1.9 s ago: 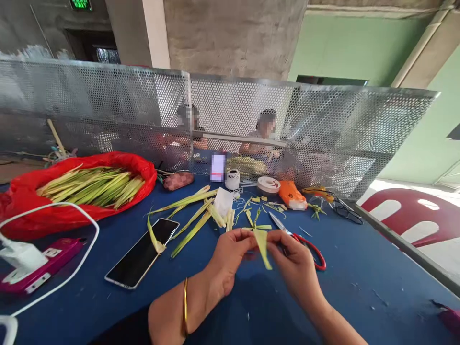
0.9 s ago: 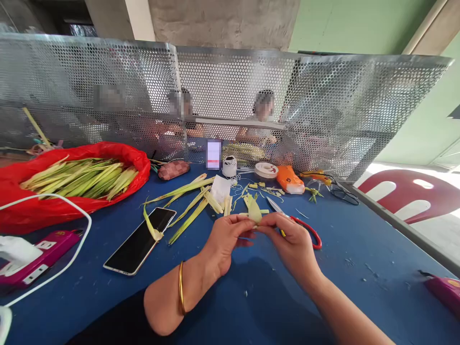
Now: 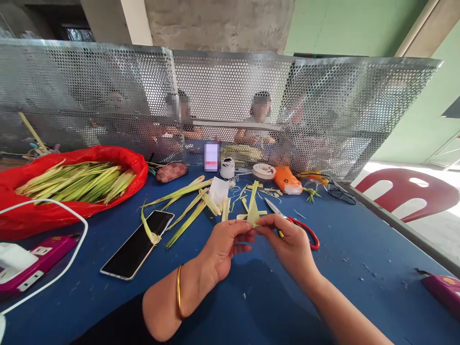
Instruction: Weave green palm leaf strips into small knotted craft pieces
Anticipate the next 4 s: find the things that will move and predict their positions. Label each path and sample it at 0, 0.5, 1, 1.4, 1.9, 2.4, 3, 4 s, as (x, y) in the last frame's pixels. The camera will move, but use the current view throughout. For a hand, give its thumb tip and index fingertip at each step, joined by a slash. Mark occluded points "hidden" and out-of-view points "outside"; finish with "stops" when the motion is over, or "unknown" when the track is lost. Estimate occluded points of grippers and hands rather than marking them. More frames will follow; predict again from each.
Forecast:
folded green palm leaf strip: (253, 210) (253, 211) (262, 210) (252, 212) stops

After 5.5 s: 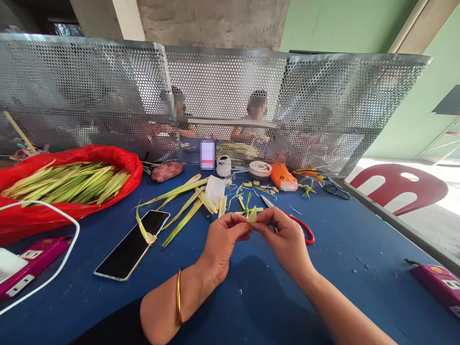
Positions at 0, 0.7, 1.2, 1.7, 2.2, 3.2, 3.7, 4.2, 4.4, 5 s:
right hand: (255, 223)/(258, 223) (255, 223)/(253, 227) (252, 227)/(252, 232) (254, 224)/(254, 227) (254, 223)/(255, 225) (255, 224)/(253, 228) (252, 224)/(254, 229) (255, 221)/(261, 217) (255, 221)/(260, 221) (253, 224)/(253, 230)

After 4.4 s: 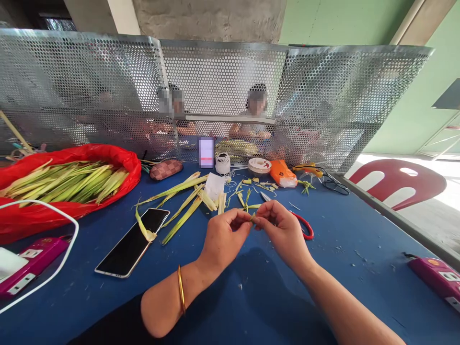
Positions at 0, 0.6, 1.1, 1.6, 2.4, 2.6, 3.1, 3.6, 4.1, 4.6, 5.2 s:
folded green palm leaf strip: (252, 218) (248, 220) (252, 217) (250, 220) (252, 222) (252, 220) (247, 222) (272, 197) (272, 196) (260, 209) (262, 211)
knotted palm leaf piece with loose ends: (246, 206) (246, 206) (246, 206) (246, 206) (246, 206) (246, 206) (246, 206) (250, 205) (251, 191) (247, 208) (244, 211)
left hand: (253, 223)/(255, 222) (251, 217)/(251, 222) (248, 219)/(254, 220) (250, 220)/(251, 218) (253, 221)/(254, 225) (252, 219)/(252, 225) (248, 222)/(249, 226) (239, 207)/(241, 207) (246, 195)/(247, 197) (239, 210)/(237, 206) (237, 210)/(237, 207)
right hand: (254, 217)/(259, 217) (251, 220)/(252, 226) (254, 217)/(253, 216) (252, 220)/(248, 218) (253, 216)/(253, 223) (261, 206)/(255, 210) (250, 222)/(243, 226) (275, 196)/(273, 203) (274, 193)/(270, 201) (262, 208)/(256, 215) (263, 209)/(259, 210)

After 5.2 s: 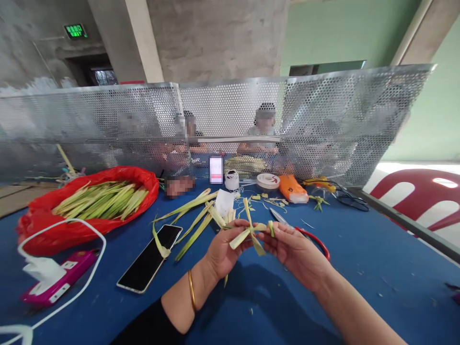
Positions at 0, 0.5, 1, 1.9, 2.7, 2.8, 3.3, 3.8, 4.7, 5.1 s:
knotted palm leaf piece with loose ends: (252, 230) (263, 235) (262, 236) (252, 234) (257, 242) (257, 242) (257, 245) (257, 237) stops
left hand: (246, 227)/(247, 224) (248, 239)/(250, 210) (266, 248)/(265, 228) (256, 234)/(258, 232) (261, 238)/(264, 239) (261, 239)/(264, 241) (262, 247)/(261, 245) (261, 237)/(260, 232) (269, 243)/(266, 235) (266, 238)/(265, 235)
right hand: (271, 227)/(268, 228) (272, 226)/(269, 232) (273, 227)/(271, 233) (274, 224)/(273, 231) (267, 227)/(269, 235) (267, 227)/(268, 235) (267, 229)/(268, 237) (273, 230)/(270, 232) (266, 237)/(262, 240) (267, 236)/(266, 243)

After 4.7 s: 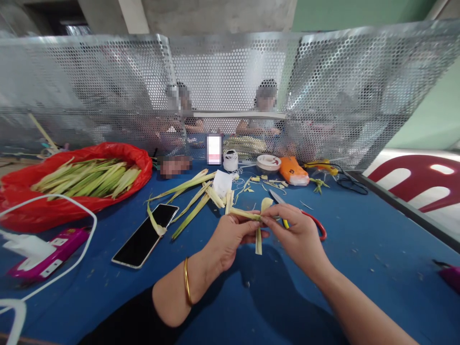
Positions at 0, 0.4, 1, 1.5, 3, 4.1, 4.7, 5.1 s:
left hand: (268, 223)/(265, 215) (266, 218)/(264, 215) (256, 212)/(256, 212) (262, 216)/(261, 216) (267, 220)/(265, 222) (265, 220)/(255, 217) (266, 222)/(255, 219) (266, 222)/(263, 227)
right hand: (265, 216)/(261, 220) (266, 216)/(264, 222) (261, 223)/(249, 222) (261, 216)/(265, 224) (262, 218)/(268, 214) (263, 215)/(266, 208) (263, 222)/(259, 224) (266, 219)/(264, 227)

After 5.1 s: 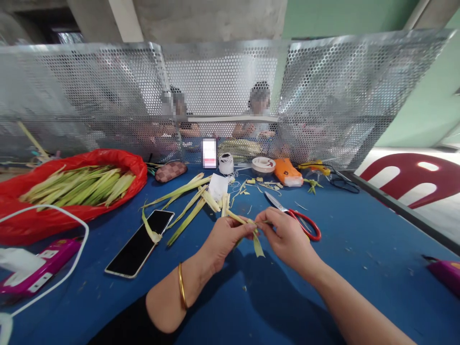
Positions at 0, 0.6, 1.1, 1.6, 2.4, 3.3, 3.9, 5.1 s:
knotted palm leaf piece with loose ends: (254, 230) (250, 234) (140, 181) (160, 183) (221, 210) (216, 211) (215, 203) (219, 206)
thin white string: (235, 189) (235, 189) (225, 197) (227, 192) (257, 209) (299, 202) (260, 237) (251, 217)
left hand: (260, 226)/(259, 230) (258, 232)/(256, 237) (143, 173)/(141, 173) (159, 178)/(159, 177) (223, 204)/(227, 203) (220, 205)/(220, 207) (214, 199)/(216, 198) (218, 199)/(222, 198)
right hand: (261, 222)/(259, 231) (253, 225)/(253, 231) (224, 213)/(218, 211) (227, 191)/(226, 201) (280, 210)/(277, 217) (357, 199)/(362, 199) (283, 213)/(288, 220) (258, 133)/(261, 141)

